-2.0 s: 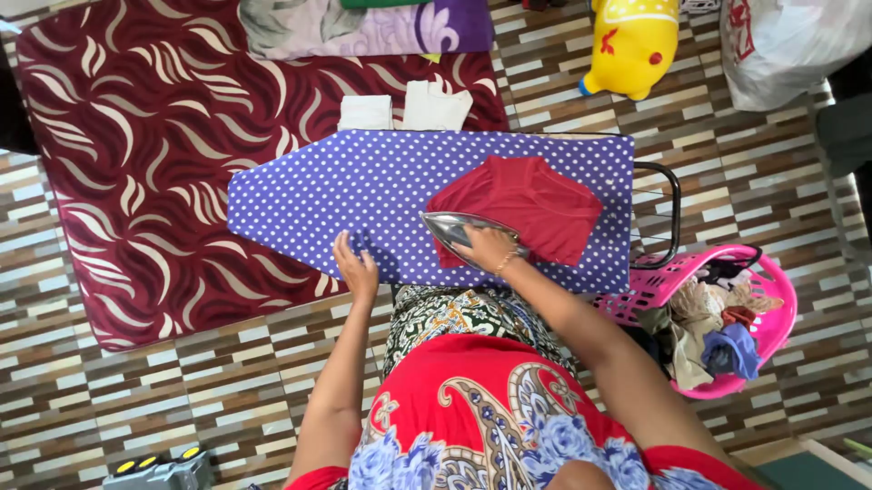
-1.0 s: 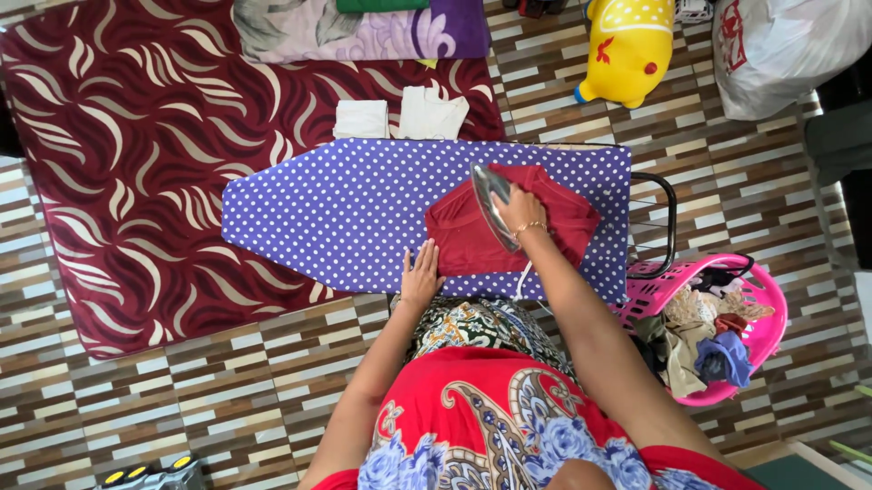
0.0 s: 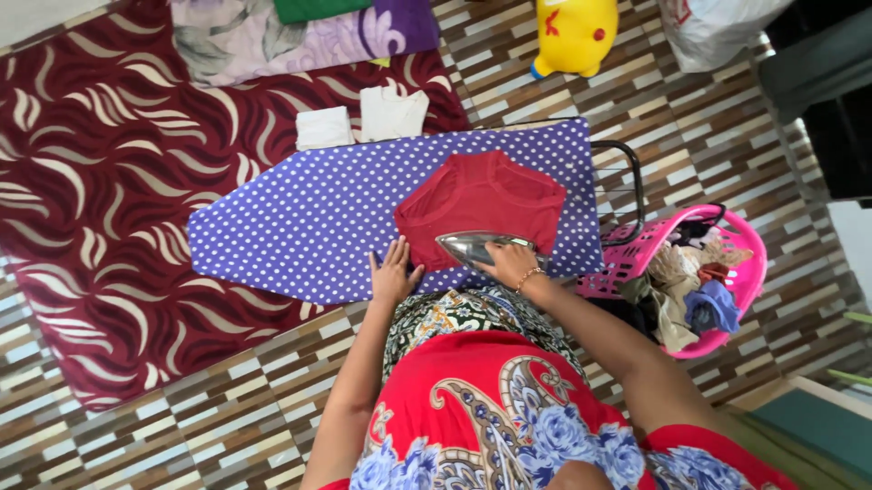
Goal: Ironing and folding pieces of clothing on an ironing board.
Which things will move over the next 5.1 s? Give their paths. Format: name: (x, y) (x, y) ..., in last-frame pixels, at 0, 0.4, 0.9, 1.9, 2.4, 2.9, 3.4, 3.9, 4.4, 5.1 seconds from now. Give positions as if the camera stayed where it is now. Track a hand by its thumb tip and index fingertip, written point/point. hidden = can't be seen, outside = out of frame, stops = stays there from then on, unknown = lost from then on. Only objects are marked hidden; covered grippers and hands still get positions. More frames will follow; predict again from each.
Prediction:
grey and silver clothes iron: (485, 249) (602, 220) (638, 203) (642, 200) (642, 200) (642, 200) (611, 205) (515, 225) (498, 215) (507, 250)
red underwear: (481, 210) (481, 210) (491, 216) (486, 220) (481, 151) (470, 215) (476, 222) stops
left hand: (423, 266)/(405, 238) (425, 268)/(411, 235) (552, 256)/(572, 251) (401, 181)/(397, 174) (407, 201)/(410, 193) (406, 272)/(412, 264) (450, 286)/(462, 260) (434, 275)/(422, 236) (436, 280)/(422, 237) (433, 268)/(419, 225)
right hand: (474, 264)/(490, 250) (604, 208)/(625, 215) (630, 189)/(655, 179) (557, 214)/(555, 210) (568, 188)/(558, 174) (551, 259)/(535, 246) (613, 187)/(637, 186) (501, 206)/(502, 210) (492, 190)/(498, 198) (499, 250)/(511, 243)

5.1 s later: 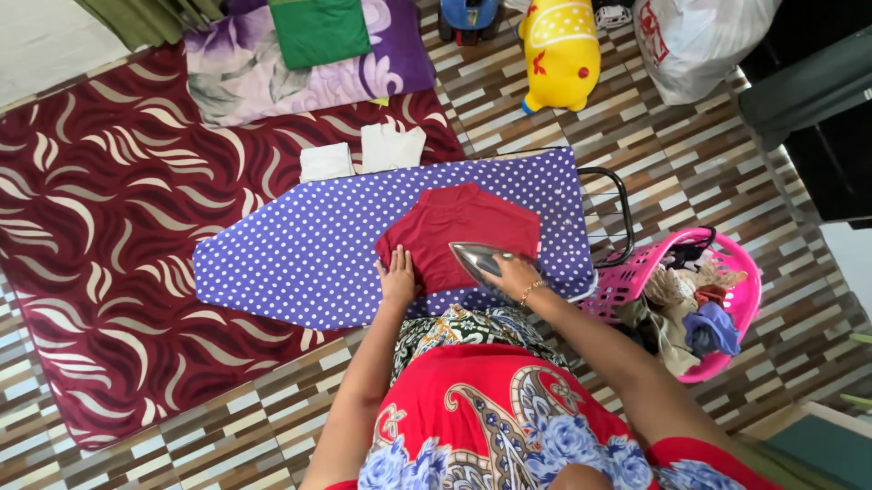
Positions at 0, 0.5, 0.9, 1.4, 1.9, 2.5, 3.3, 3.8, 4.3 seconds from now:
grey and silver clothes iron: (490, 267) (545, 243) (402, 276) (427, 254) (469, 228) (524, 211) (620, 214) (625, 227) (625, 227)
red underwear: (458, 237) (458, 237) (458, 237) (458, 237) (458, 237) (458, 237) (458, 237) (484, 232) (483, 178)
left hand: (421, 287)/(406, 245) (403, 284)/(392, 253) (311, 298)/(295, 280) (372, 291)/(362, 276) (416, 294)/(408, 260) (414, 293)/(409, 256) (529, 279)/(544, 264) (550, 244)/(550, 238) (421, 145)/(413, 141)
right hand: (484, 267)/(496, 261) (542, 222)/(549, 235) (396, 269)/(407, 259) (422, 247)/(438, 235) (462, 213)/(479, 212) (518, 193)/(536, 192) (613, 198)/(634, 196) (515, 289)/(521, 268) (555, 158)/(555, 153)

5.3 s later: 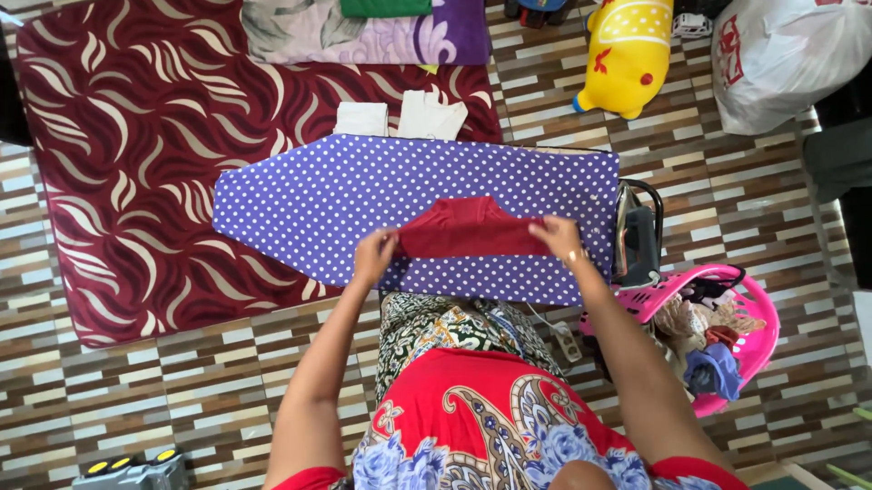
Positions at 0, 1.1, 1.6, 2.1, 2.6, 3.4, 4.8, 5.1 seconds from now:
red underwear: (470, 231) (467, 222) (472, 240) (398, 162) (377, 133) stops
lavender-blue underwear: (713, 372) (713, 372) (713, 372) (713, 372) (713, 372) (713, 372) (750, 338) (777, 332)
left hand: (396, 235)/(396, 232) (487, 243)/(469, 207) (459, 243)/(453, 253) (352, 135)/(358, 135) (310, 103)/(278, 82) (430, 285)/(427, 240) (506, 274)/(501, 228) (505, 278)/(505, 233)
right hand: (530, 227)/(544, 234) (513, 214)/(489, 205) (482, 225)/(473, 222) (410, 136)/(412, 131) (404, 109)/(422, 101) (465, 255)/(473, 232) (728, 362)/(740, 352) (729, 328)/(742, 316)

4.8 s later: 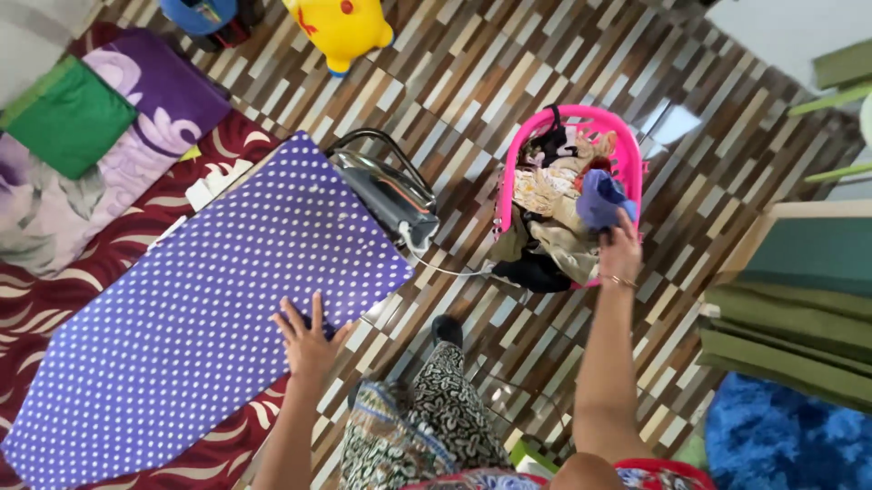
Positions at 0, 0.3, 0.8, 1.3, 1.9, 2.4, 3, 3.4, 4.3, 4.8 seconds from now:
lavender-blue underwear: (604, 201) (513, 262) (249, 368) (269, 355) (236, 400) (138, 483) (206, 394) (219, 406) (258, 403) (243, 352)
left hand: (354, 326)/(316, 291) (363, 325)/(329, 288) (267, 341)/(289, 331) (301, 342)/(310, 348) (263, 346)/(284, 339) (118, 437)/(124, 438) (193, 385)/(192, 363) (157, 420)/(182, 387) (262, 372)/(266, 371) (283, 374)/(287, 375)
right hand: (618, 226)/(623, 207) (522, 250)/(524, 229) (337, 279)/(337, 240) (311, 359)/(308, 329) (303, 324)/(295, 314) (278, 339)/(256, 359) (310, 312)/(297, 300) (333, 292)/(334, 287) (268, 339)/(258, 337) (232, 274)/(209, 267)

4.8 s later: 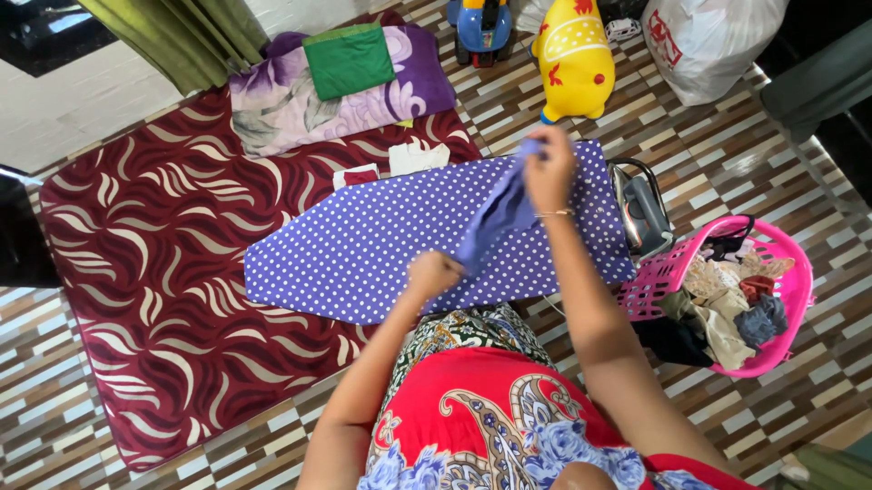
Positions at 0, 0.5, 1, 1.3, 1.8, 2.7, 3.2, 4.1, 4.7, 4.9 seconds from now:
grey and silver clothes iron: (642, 210) (642, 210) (642, 210) (642, 210) (642, 210) (642, 210) (642, 210) (642, 210) (642, 210) (605, 218)
lavender-blue underwear: (497, 214) (476, 221) (471, 224) (460, 226) (459, 167) (462, 237) (460, 250) stops
left hand: (460, 264)/(457, 270) (436, 285)/(433, 283) (431, 272)/(424, 267) (371, 235)/(362, 227) (377, 201)/(379, 193) (444, 218)/(443, 204) (462, 225)/(441, 183) (467, 215)/(456, 183) (448, 247)/(446, 210) (445, 300)/(447, 270)
right hand: (533, 152)/(532, 136) (505, 256)/(494, 243) (531, 244)/(535, 239) (547, 212)/(547, 197) (551, 166)/(560, 154) (493, 237)/(490, 228) (444, 200)/(459, 215) (480, 208)/(477, 194) (576, 214)/(600, 185) (599, 211)/(618, 207)

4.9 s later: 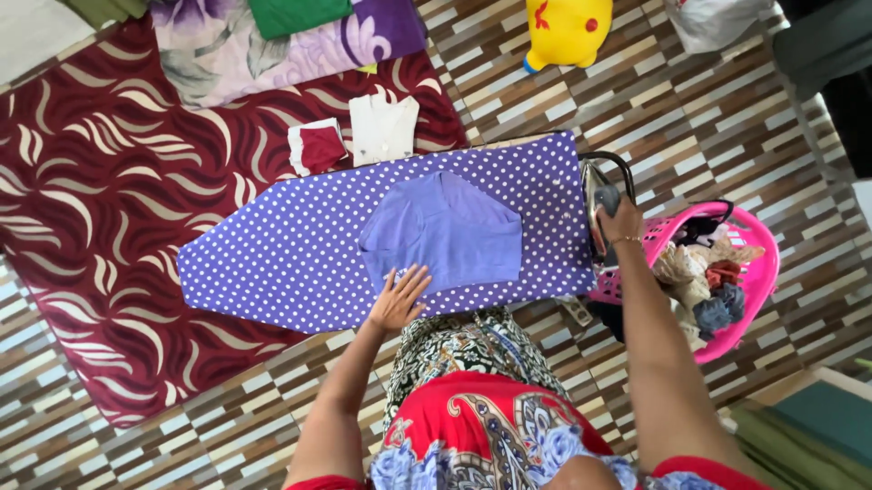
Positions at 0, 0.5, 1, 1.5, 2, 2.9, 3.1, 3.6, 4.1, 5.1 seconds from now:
grey and silver clothes iron: (602, 214) (508, 251) (436, 222) (497, 214) (472, 268) (527, 251) (439, 283) (466, 269) (419, 304) (444, 254)
left hand: (428, 303)/(431, 271) (418, 292)/(405, 263) (419, 301)/(390, 262) (419, 296)/(391, 258) (416, 297)/(388, 259) (405, 298)/(381, 268) (401, 304)/(373, 270) (397, 321)/(369, 269) (367, 295)/(372, 268) (398, 314)/(396, 292)
right hand: (596, 204)/(616, 200) (498, 236)/(500, 240) (427, 202)/(449, 196) (491, 191)/(510, 186) (458, 265)/(479, 253) (518, 243)/(539, 240) (433, 286)/(452, 273) (455, 271)/(483, 266) (402, 325)/(423, 303) (427, 271)/(445, 255)

